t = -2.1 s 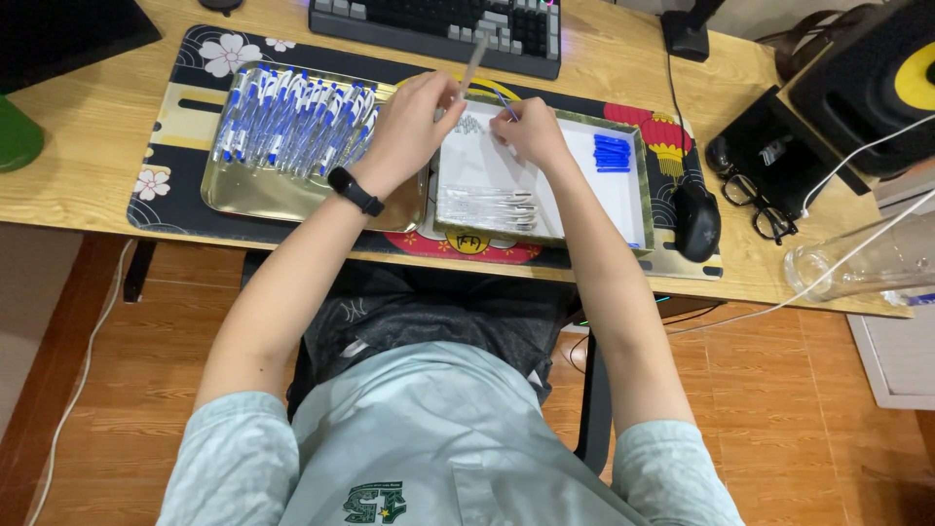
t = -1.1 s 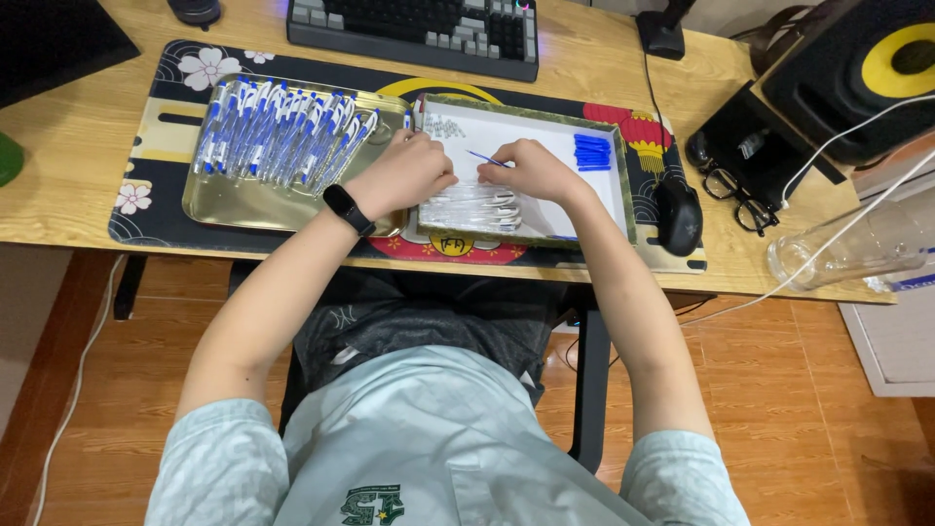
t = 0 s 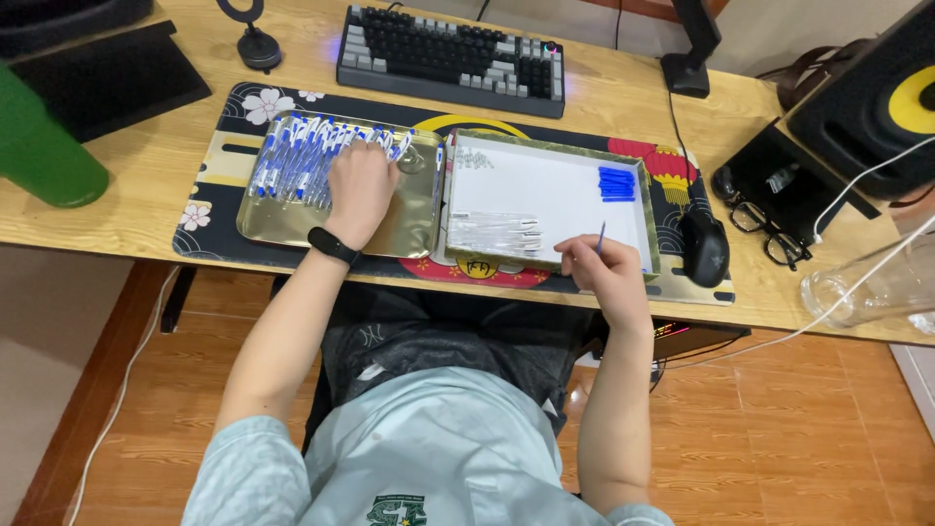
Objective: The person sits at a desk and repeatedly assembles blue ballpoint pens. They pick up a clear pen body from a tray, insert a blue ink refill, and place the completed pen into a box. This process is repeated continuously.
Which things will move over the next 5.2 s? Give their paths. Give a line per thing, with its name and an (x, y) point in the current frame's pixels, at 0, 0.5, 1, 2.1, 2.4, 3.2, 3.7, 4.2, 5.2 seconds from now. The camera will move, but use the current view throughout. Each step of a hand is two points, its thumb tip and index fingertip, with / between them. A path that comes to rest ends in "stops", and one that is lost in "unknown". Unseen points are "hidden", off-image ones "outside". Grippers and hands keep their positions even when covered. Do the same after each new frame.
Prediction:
thin blue ink refill: (600, 241) (562, 289) (581, 275) (547, 312) (540, 317) (551, 316) (562, 288) (553, 298) (713, 185)
clear ballpoint pen with white clip: hidden (505, 290) (502, 285) (494, 270) (493, 271) (498, 272) (503, 278) (500, 292) (515, 292)
blue pen plunger: hidden (543, 285) (527, 270) (476, 241) (475, 245) (488, 253) (508, 269) (523, 280) (649, 183)
left hand: (390, 168)/(376, 165) (497, 299)/(509, 282) (507, 295)/(508, 278) (488, 265)/(482, 246) (486, 267)/(480, 247) (503, 285)/(498, 259) (507, 291)/(505, 270) (510, 299)/(504, 282) (520, 309)/(520, 288)
right hand: (574, 244)/(558, 251) (534, 291)/(529, 276) (562, 266)/(533, 259) (517, 287)/(510, 274) (510, 287)/(504, 275) (511, 284)/(508, 277) (537, 280)/(521, 280) (513, 287)/(521, 276) (649, 171)/(656, 162)

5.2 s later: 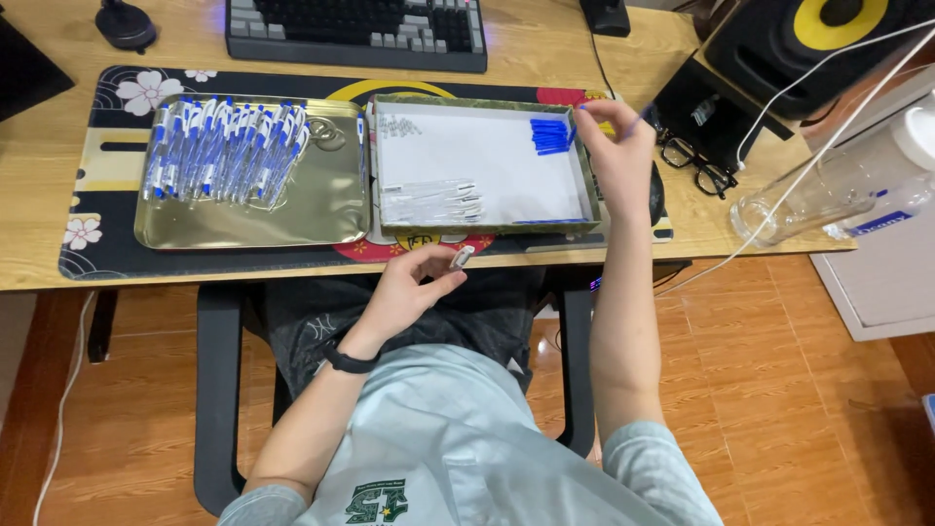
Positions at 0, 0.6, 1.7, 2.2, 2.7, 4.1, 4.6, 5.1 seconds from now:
thin blue ink refill: (637, 120) (545, 151) (493, 238) (527, 178) (594, 86) (419, 122) (431, 97) (408, 146)
clear ballpoint pen with white clip: (457, 260) (451, 253) (436, 239) (464, 204) (515, 69) (428, 182) (428, 182) hidden
blue pen plunger: (574, 126) (554, 151) (552, 158) (552, 158) hidden hidden hidden hidden
thin blue ink refill: hidden hidden (435, 244) (447, 224) (440, 219) (388, 189) (393, 178) (380, 187)
left hand: (464, 277)/(462, 255) (457, 270)/(456, 250) (408, 237)/(419, 235) (443, 253)/(442, 243) (439, 252)/(446, 248) (403, 226)/(408, 230) stops
right hand: (574, 113)/(579, 103) (559, 162)/(557, 155) (466, 257)/(455, 240) (472, 205)/(468, 194) (504, 82)/(484, 76) (389, 144)/(396, 160) (427, 127)/(440, 134) (384, 175)/(373, 168)

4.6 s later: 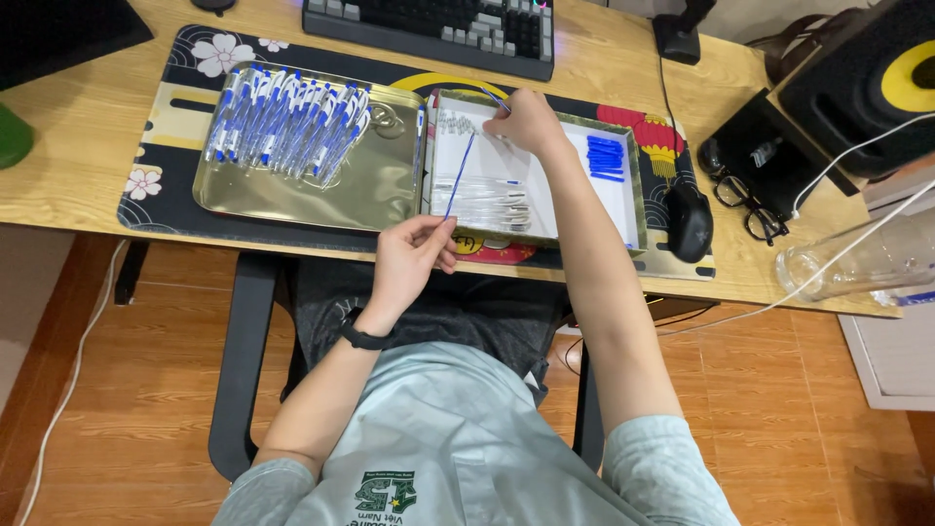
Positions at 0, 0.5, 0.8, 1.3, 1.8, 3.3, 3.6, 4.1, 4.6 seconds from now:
thin blue ink refill: (494, 98) (477, 146) (541, 165) (581, 214) (606, 207) (594, 245) (586, 251) (542, 250) (578, 256)
thin blue ink refill: (459, 177) (449, 185) (540, 193) (600, 237) (620, 247) (620, 247) (620, 247) hidden hidden
clear ballpoint pen with white clip: hidden hidden hidden hidden hidden (477, 186) (521, 260) (495, 272) (484, 242)
blue pen plunger: hidden hidden hidden hidden hidden (508, 153) (552, 241) (525, 254) (500, 216)
left hand: (452, 225)/(456, 229) (451, 222)/(456, 223) (454, 224)/(462, 222) (455, 225)/(463, 226) (435, 197)/(437, 195) (453, 226)/(455, 212) (494, 288)/(499, 272) (492, 273)/(502, 268) (476, 245)/(482, 234)
right hand: (485, 127)/(496, 136) (448, 171)/(438, 162) (525, 182)/(519, 175) (591, 236)/(583, 232) (604, 227)/(598, 224) (578, 253)/(552, 249) (557, 256)/(551, 238) (512, 259)/(508, 244) (553, 248)/(528, 246)

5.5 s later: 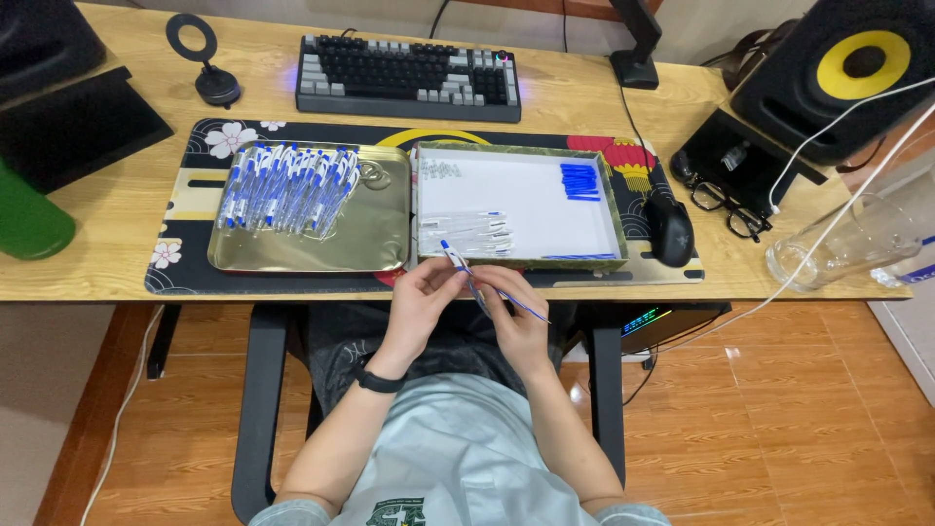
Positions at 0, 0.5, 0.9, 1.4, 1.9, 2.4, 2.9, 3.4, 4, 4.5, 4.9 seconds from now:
thin blue ink refill: (522, 304) (507, 314) (500, 321) (501, 314) (532, 274) (537, 271) (530, 274) (585, 271) (531, 278) stops
clear ballpoint pen with white clip: (465, 272) (456, 265) (452, 259) (460, 266) (468, 281) (472, 283) (475, 291) (487, 301) (466, 298) (470, 303) (458, 292)
blue pen plunger: (444, 244) (437, 243) (436, 234) (446, 240) (471, 275) (486, 267) (493, 278) (537, 279) (497, 298) (499, 303) (496, 291)
left hand: (467, 274)/(465, 260) (461, 271)/(458, 256) (457, 269)/(461, 258) (461, 274)/(462, 262) (475, 293)/(471, 276) (481, 296)/(474, 278) (481, 298)/(477, 286) (493, 314)/(497, 298) (492, 304)/(495, 303) (490, 311)/(493, 307) (482, 295)/(485, 290)
right hand: (481, 283)/(474, 273) (472, 286)/(468, 273) (468, 289)/(460, 276) (472, 285)/(464, 270) (495, 275)/(486, 279) (519, 274)/(500, 265) (498, 278)/(500, 270) (554, 269)/(550, 266) (505, 281)/(507, 280) stops

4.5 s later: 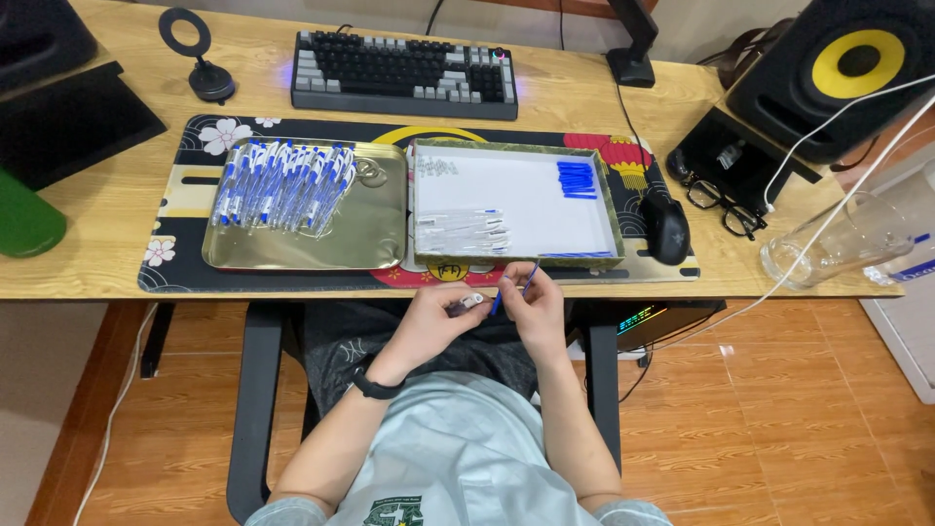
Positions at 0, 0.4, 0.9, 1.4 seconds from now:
thin blue ink refill: (530, 276) (536, 277) (511, 279) (580, 149)
clear ballpoint pen with white clip: (467, 302) (455, 292) (431, 280) (437, 280)
blue pen plunger: (497, 302) (493, 290) (466, 280) (580, 165)
left hand: (488, 311)/(490, 306) (480, 295)/(482, 290) (463, 282)/(467, 268) (470, 283)/(468, 260)
right hand: (504, 279)/(504, 279) (506, 278)/(507, 277) (482, 287)/(485, 279) (582, 173)/(582, 167)

